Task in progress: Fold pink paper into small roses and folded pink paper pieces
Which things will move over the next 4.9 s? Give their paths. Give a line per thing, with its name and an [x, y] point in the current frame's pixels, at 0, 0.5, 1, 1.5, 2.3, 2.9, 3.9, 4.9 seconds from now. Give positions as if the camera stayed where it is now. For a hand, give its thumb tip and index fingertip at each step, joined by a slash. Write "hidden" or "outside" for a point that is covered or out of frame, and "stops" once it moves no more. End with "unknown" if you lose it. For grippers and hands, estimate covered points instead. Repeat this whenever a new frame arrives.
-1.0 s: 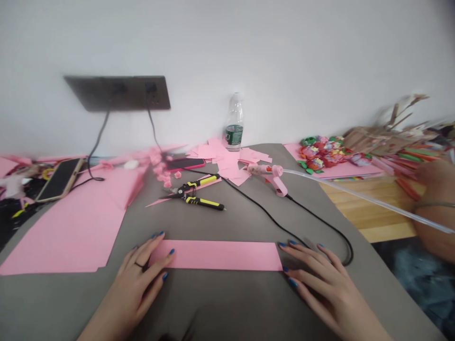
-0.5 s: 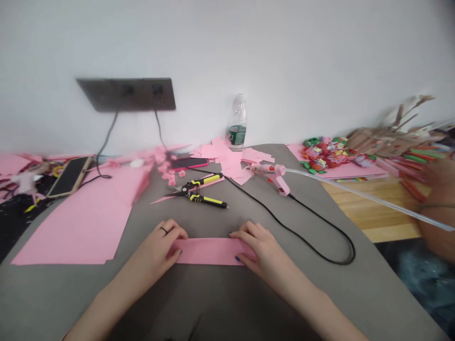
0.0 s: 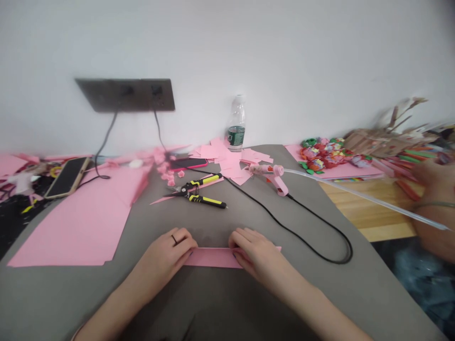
left hand: [190, 246]/[195, 252] [189, 260]/[197, 242] [172, 243]/[176, 242] [187, 237]/[195, 234] [189, 265]/[203, 252] [181, 270]/[200, 255] [194, 287]/[204, 255] [194, 281]/[204, 253]
right hand: [239, 248]/[234, 254] [238, 262]/[227, 247] [243, 236]/[241, 239] [236, 237]/[230, 238] [243, 264]/[226, 243] [241, 283]/[227, 249] [200, 289]/[200, 248] [242, 261]/[231, 240]

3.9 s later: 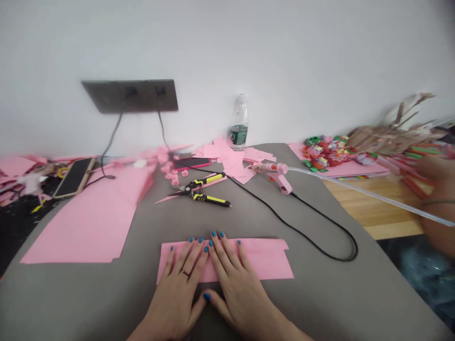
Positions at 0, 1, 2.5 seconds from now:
left hand: [200, 284]/[208, 252] [199, 278]/[208, 251] [194, 247]/[199, 250]
right hand: [206, 286]/[205, 245] [247, 258]/[236, 237] [256, 227]/[254, 204]

